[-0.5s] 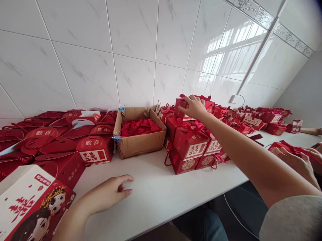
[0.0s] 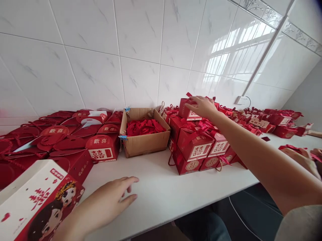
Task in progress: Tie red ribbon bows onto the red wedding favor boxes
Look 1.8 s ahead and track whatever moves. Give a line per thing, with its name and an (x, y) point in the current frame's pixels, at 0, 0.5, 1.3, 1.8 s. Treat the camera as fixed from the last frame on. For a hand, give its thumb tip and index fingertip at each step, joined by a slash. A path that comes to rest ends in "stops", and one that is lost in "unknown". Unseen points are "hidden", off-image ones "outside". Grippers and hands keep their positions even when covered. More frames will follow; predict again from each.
red and white favor box with cartoon couple: (40, 202) (31, 215) (126, 188) (121, 183)
left hand: (135, 195)/(137, 182) (25, 204)/outside (111, 159)/(105, 145) (113, 155)/(109, 148)
right hand: (187, 102)/(190, 95) (160, 139)/(157, 123) (135, 158)/(138, 147) (127, 162)/(133, 151)

